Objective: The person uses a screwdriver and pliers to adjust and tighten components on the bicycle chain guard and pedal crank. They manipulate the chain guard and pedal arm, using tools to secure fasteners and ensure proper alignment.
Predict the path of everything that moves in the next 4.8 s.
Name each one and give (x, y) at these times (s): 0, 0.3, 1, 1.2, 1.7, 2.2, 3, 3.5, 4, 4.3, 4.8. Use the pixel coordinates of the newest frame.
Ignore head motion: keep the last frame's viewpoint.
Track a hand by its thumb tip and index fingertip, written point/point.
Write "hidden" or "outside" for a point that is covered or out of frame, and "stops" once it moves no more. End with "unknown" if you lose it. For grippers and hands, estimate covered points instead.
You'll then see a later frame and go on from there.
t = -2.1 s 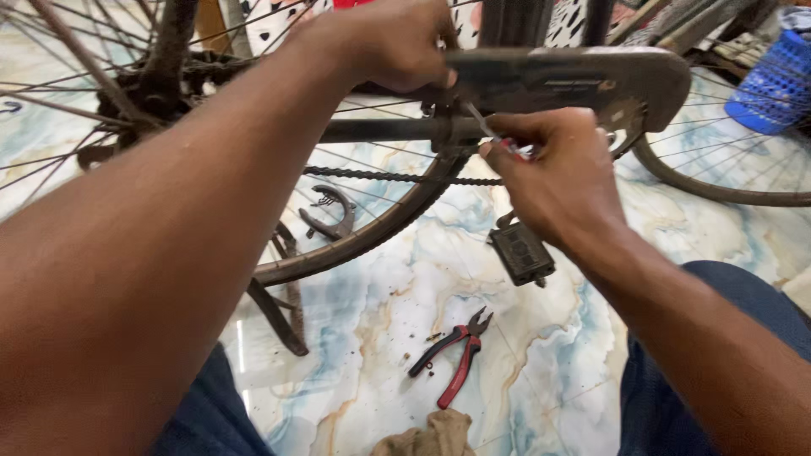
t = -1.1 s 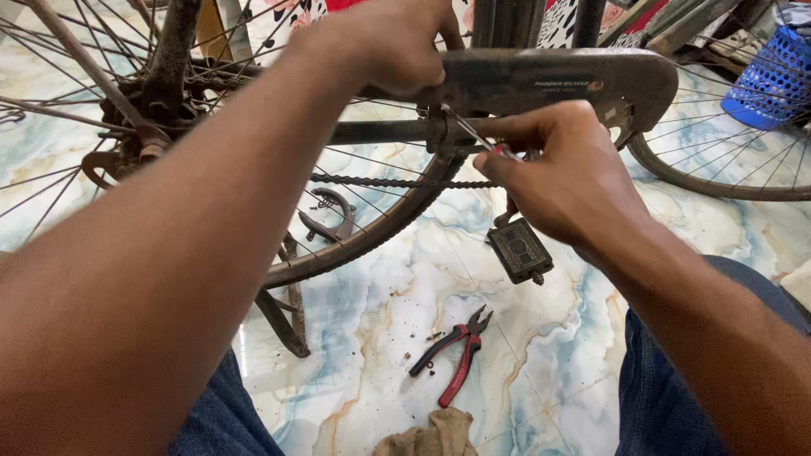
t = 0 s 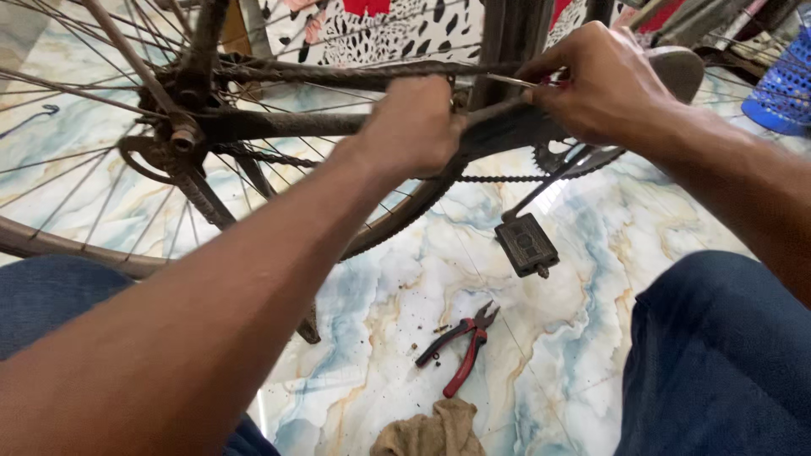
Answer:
red-handled screwdriver: (545, 86) (523, 83) (510, 94) (504, 95) (491, 98) (497, 98) (509, 103) (509, 97) (531, 105) (561, 182) (531, 156)
dark metal chain guard: (522, 124) (515, 131) (504, 134) (499, 136) (519, 130) (516, 131) (515, 135) (514, 131) (521, 132) (544, 120) (519, 84)
left hand: (465, 125)/(437, 126) (469, 119)/(442, 103) (477, 131)/(439, 107) (484, 129)/(443, 106) (474, 136)/(443, 104) (473, 134)/(463, 104) (479, 130)/(463, 102) (456, 93)/(447, 88) (455, 92)/(453, 82) (444, 172)/(414, 153) (381, 83)/(391, 60)
right hand: (535, 93)/(525, 74) (510, 87)/(498, 75) (490, 94)/(483, 83) (487, 101)/(479, 87) (464, 103)/(472, 96) (460, 110)/(470, 92) (479, 109)/(476, 96) (465, 109)/(471, 94) (506, 118)/(502, 106) (525, 158)/(523, 171) (512, 97)/(506, 118)

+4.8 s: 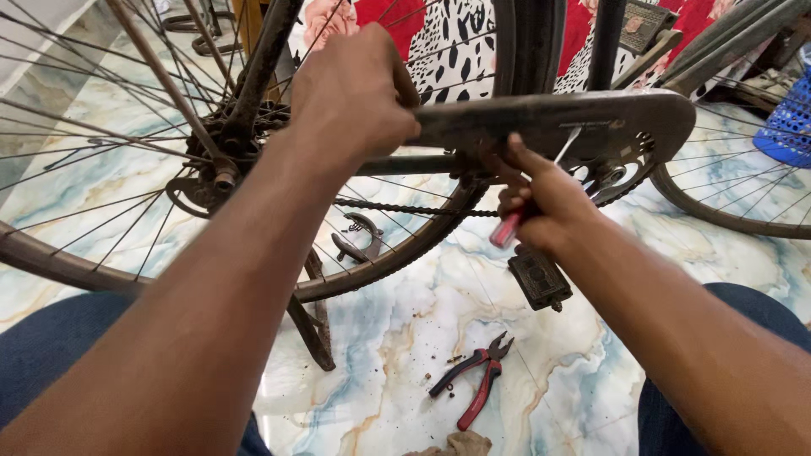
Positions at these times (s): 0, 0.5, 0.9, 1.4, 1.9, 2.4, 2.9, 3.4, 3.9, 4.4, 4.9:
red-handled screwdriver: (535, 190) (527, 177) (521, 179) (509, 181) (513, 177) (514, 177) (513, 178) (518, 180) (520, 177) (527, 192) (473, 405)
dark metal chain guard: (522, 127) (528, 116) (523, 120) (521, 119) (525, 118) (525, 115) (521, 118) (519, 120) (518, 121) (516, 125) (500, 145)
left hand: (397, 126)/(407, 106) (406, 101)/(412, 87) (404, 101)/(412, 85) (401, 102)/(408, 86) (455, 110)/(438, 107) (468, 139)/(462, 140) (464, 134)/(468, 145) (467, 138)/(473, 157) (467, 140)/(476, 162) (468, 140)/(476, 159) (469, 144)/(476, 166)
right hand: (516, 137)/(511, 154) (500, 122)/(500, 138) (501, 124)/(500, 138) (489, 136)/(489, 147) (487, 136)/(489, 146) (488, 135)/(487, 145) (486, 136)/(487, 145) (484, 140)/(485, 148) (484, 140)/(483, 149) (488, 158)/(490, 171) (477, 396)/(469, 385)

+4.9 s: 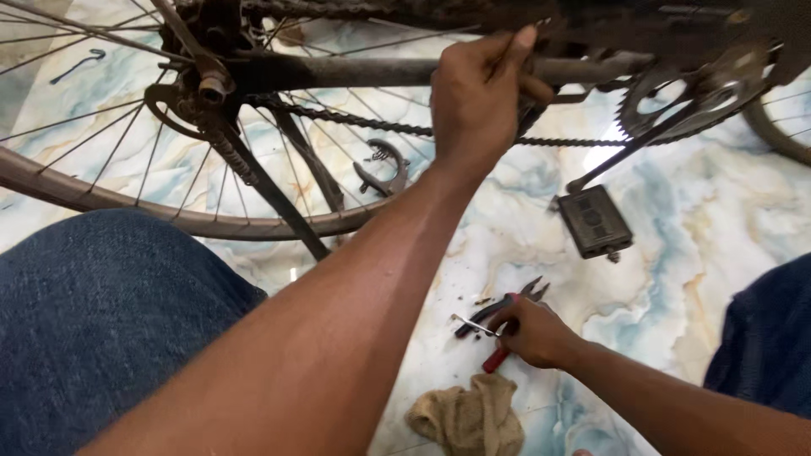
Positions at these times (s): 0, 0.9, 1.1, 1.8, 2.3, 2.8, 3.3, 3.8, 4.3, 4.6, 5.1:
red-handled screwdriver: (497, 347) (519, 360) stops
dark metal chain guard: (589, 23) (549, 97) (561, 88) (605, 52) (643, 22) stops
small metal screw: hidden hidden hidden hidden (552, 182) (598, 178) (600, 173) (589, 172) (582, 147) (583, 127) (581, 55)
left hand: (534, 30)/(539, 67) (520, 103)/(507, 101) (499, 180)/(487, 193) (475, 294)/(473, 299) (534, 180)/(537, 179) (584, 187)/(590, 177) (584, 178)/(595, 173) (577, 174)/(583, 166) (577, 159)/(575, 147) (576, 139)/(578, 125) (510, 44)/(513, 64)
right hand: (505, 343)/(497, 331) (483, 306)/(494, 290) (487, 307)/(488, 304) (480, 293)/(480, 304) (575, 183)/(559, 187) (630, 173)/(596, 180) (625, 172)/(600, 173) (604, 170)/(595, 163) (600, 156)/(581, 145) (595, 148)/(589, 124) (588, 60)/(583, 49)

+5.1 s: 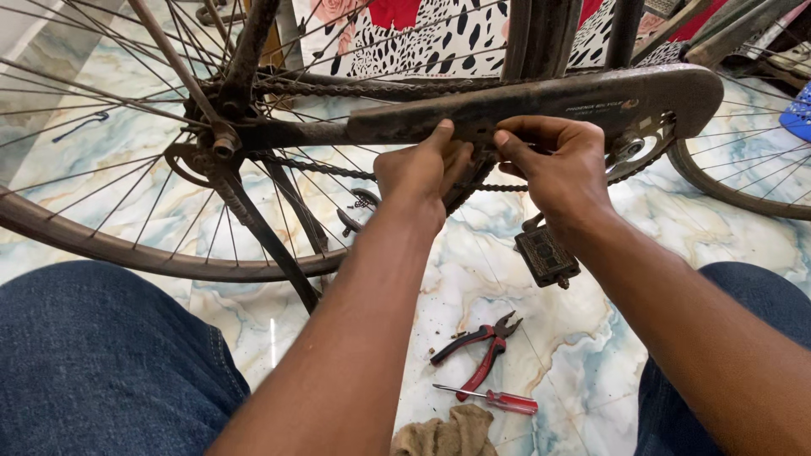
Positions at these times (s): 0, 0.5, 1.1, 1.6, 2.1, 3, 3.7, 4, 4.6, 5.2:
dark metal chain guard: (539, 108) (537, 96) (531, 85) (525, 82) (522, 82) (524, 80) (527, 78) stops
small metal screw: (494, 130) (493, 120) (490, 105) (485, 101) (481, 99) hidden hidden hidden hidden hidden
left hand: (448, 122)/(452, 134) (442, 109)/(444, 118) (438, 93)/(427, 105) (439, 85)/(430, 96) (438, 88)/(432, 98) (440, 83)/(433, 96) stops
right hand: (498, 134)/(497, 127) (496, 124)/(495, 119) (492, 112)/(488, 109) (490, 104)/(486, 100) (483, 104)/(484, 102) (480, 98)/(477, 100) (486, 97)/(488, 97) stops

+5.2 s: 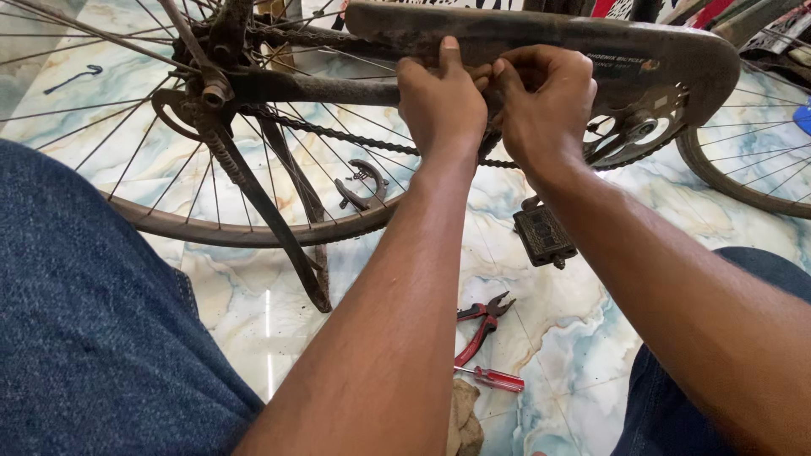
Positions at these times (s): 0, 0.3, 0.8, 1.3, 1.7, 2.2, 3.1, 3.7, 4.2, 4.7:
left hand: (449, 39)/(441, 60) (446, 44)/(443, 60) (446, 38)/(437, 45) (446, 43)/(440, 55) (448, 41)/(437, 46) (448, 43)/(427, 46) (450, 42)/(444, 48) (463, 39)/(444, 49) (489, 50)/(466, 62) (498, 51)/(488, 74)

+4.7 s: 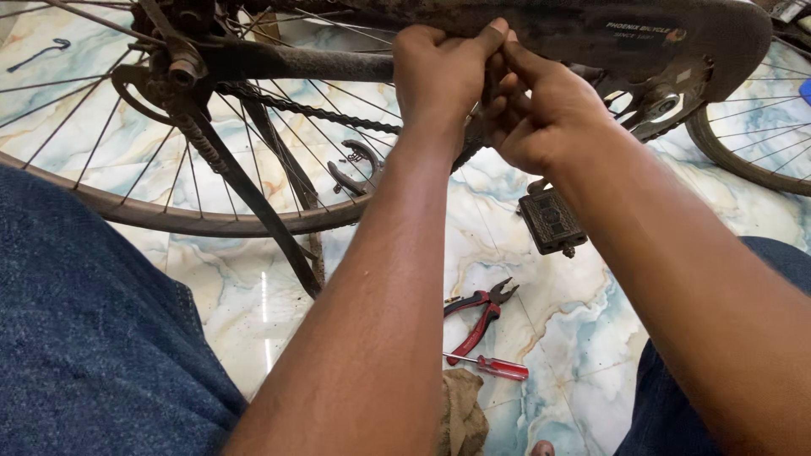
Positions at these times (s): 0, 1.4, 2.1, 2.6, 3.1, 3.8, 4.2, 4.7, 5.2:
red-handled screwdriver: (480, 362) (480, 362) (480, 362) (480, 362) (480, 362) (506, 251) (500, 142) (498, 105) (478, 116)
small metal screw: (511, 35) (493, 23) hidden hidden (490, 28) stops
left hand: (503, 24)/(491, 50) (491, 14)/(490, 52) (489, 14)/(489, 47) (490, 8)/(486, 45) (491, 19)/(478, 39) (470, 17)/(446, 36) (469, 24)/(454, 45) (468, 21)/(450, 41) (466, 20)/(447, 41)
right hand: (515, 35)/(513, 50) (519, 28)/(508, 30) (517, 30)/(505, 40) (515, 21)/(492, 29) (489, 263)/(487, 258) (511, 246)/(503, 272) (500, 139)/(488, 176) (497, 106)/(480, 126) (487, 90)/(493, 117)

